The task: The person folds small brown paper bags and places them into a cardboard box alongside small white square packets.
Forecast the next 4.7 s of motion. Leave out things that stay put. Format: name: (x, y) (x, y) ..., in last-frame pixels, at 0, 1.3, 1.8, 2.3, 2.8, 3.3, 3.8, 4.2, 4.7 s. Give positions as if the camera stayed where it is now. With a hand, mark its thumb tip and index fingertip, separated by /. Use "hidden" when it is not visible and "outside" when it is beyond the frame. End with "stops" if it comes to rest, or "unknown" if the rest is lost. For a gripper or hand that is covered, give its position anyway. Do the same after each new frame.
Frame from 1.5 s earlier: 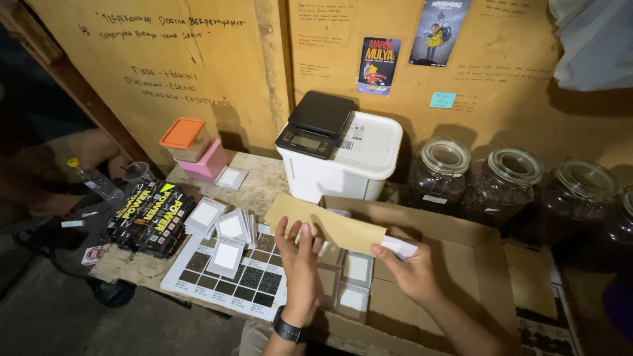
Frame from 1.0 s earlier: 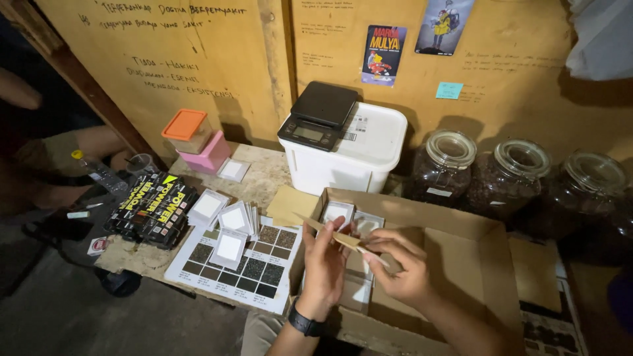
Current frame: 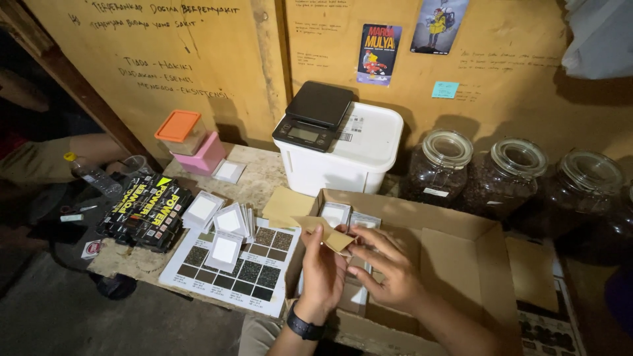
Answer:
small brown paper bag: (328, 234) (343, 245) (332, 250) (335, 254) (325, 253) (326, 249) (352, 245) (356, 249) (351, 251)
left hand: (322, 227)/(335, 222) (345, 237)/(319, 211) (323, 234)/(321, 216) (331, 238)/(321, 223) (314, 238)/(310, 225) (316, 238)/(330, 226) (334, 255)/(331, 237) (355, 266)/(351, 237) (358, 263)/(349, 238)
right hand: (350, 265)/(349, 250) (363, 252)/(360, 253) (356, 266)/(352, 261) (356, 270)/(353, 262) (344, 282)/(339, 253) (355, 263)/(347, 255) (375, 247)/(372, 240) (370, 241)/(386, 210) (366, 245)/(366, 250)

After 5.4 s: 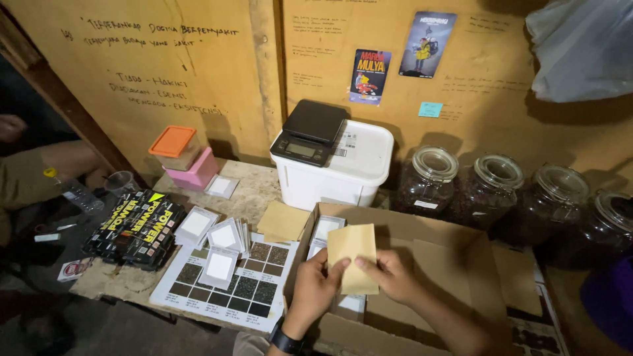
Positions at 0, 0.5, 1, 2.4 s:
small brown paper bag: (352, 258) (350, 251) (354, 249) outside
left hand: (347, 261)/(344, 251) (352, 266)/(347, 248) (356, 273)/(348, 251) (469, 355)/(461, 355)
right hand: (358, 263)/(363, 274) (355, 264)/(370, 280) (358, 249)/(369, 263) outside

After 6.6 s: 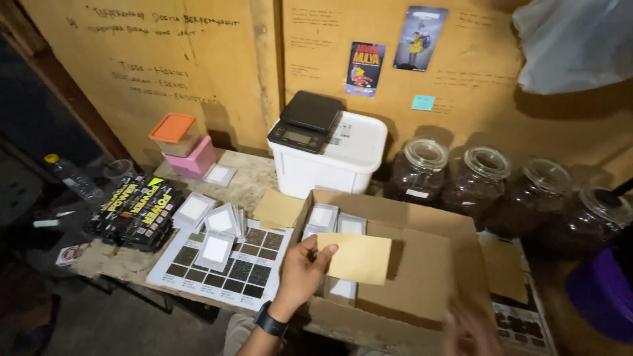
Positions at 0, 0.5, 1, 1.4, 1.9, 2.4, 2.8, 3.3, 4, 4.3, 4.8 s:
small brown paper bag: (354, 257) (374, 264) (376, 262) (370, 255) (365, 242) (343, 233) (345, 237) (340, 243) (326, 244) (337, 247) (341, 249)
left hand: (334, 246)/(314, 263) (344, 254)/(343, 262) (338, 248)/(345, 252) (335, 245)/(339, 245) (335, 244)/(339, 243) (351, 257)/(355, 258) (357, 265)/(357, 258) (356, 264)/(358, 269) (352, 255)/(352, 266) (355, 257)/(355, 259) (331, 234)/(325, 214)
right hand: (455, 301)/(457, 318) (392, 266)/(397, 254) (395, 263)/(401, 256) (397, 260)/(406, 248) (388, 259)/(397, 254) (351, 271)/(358, 250) (354, 277)/(361, 257) (361, 279)/(361, 262) (356, 268)/(360, 262) (366, 263)/(366, 257) (363, 279)/(364, 271)

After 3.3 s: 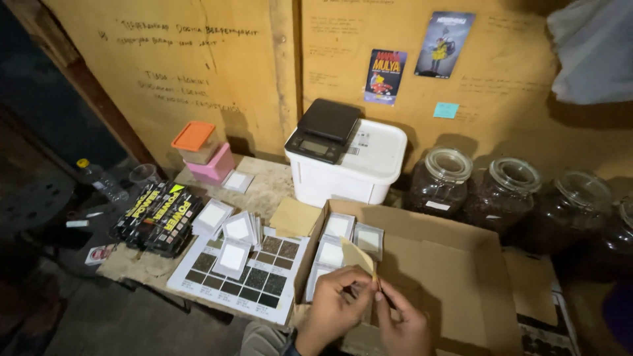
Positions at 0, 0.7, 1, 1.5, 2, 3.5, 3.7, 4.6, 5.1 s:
small brown paper bag: (358, 258) (344, 260) (355, 263) (359, 264) (362, 264) (364, 273) (363, 272) (325, 256) (326, 255)
left hand: (375, 283)/(377, 288) (371, 274)/(371, 286) (374, 274)/(373, 276) (349, 249)/(343, 227) (350, 247)/(344, 230) (353, 260)/(348, 231) (355, 260)/(348, 231) (299, 245)/(310, 236) (298, 245)/(313, 236)
right hand: (380, 296)/(380, 278) (375, 286)/(379, 280) (386, 281)/(385, 275) (382, 297)/(383, 288) (361, 301)/(366, 283) (356, 309)/(357, 303) (354, 308)/(359, 304) (372, 256)/(372, 255) (372, 255)/(368, 256)

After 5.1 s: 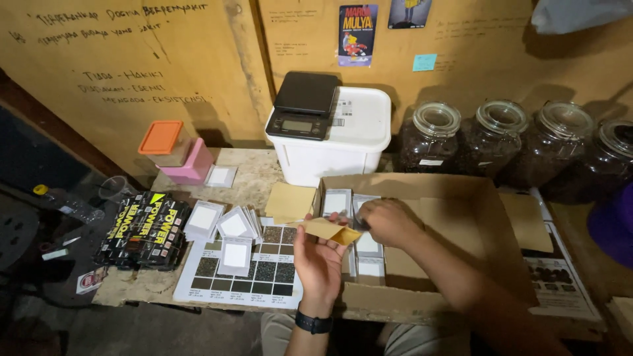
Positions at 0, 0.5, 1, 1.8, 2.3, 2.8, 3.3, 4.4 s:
small brown paper bag: (331, 231) (335, 231) (331, 229) (329, 230) (330, 232) (342, 234) (375, 228) (377, 252)
white square packet: (366, 209) (388, 197) (391, 225) (369, 238) (367, 240) hidden hidden hidden
left hand: (302, 227)/(314, 215) (305, 227)/(315, 215) (304, 228)/(314, 218) (310, 231)/(312, 216) (313, 232)/(320, 217) (326, 228)/(334, 215) (352, 234)/(360, 226) (377, 244)/(378, 235)
right hand: (373, 221)/(370, 223) (395, 185)/(384, 183) (388, 227)/(381, 218) (365, 242)/(358, 227) (364, 249)/(365, 237) (355, 263)/(351, 234) (399, 243)/(406, 231) (389, 247)/(379, 246)

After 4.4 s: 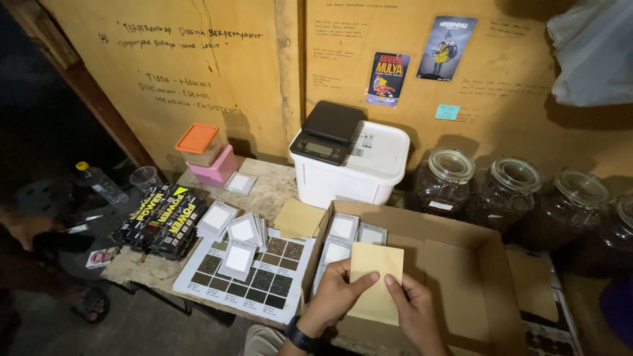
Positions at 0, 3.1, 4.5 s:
small brown paper bag: (376, 282) outside outside
small brown paper bag: (533, 284) (533, 284) (547, 277)
left hand: (377, 273)/(379, 265) (375, 280)/(365, 265) (533, 295)/(526, 298)
right hand: (388, 279)/(378, 277) outside outside

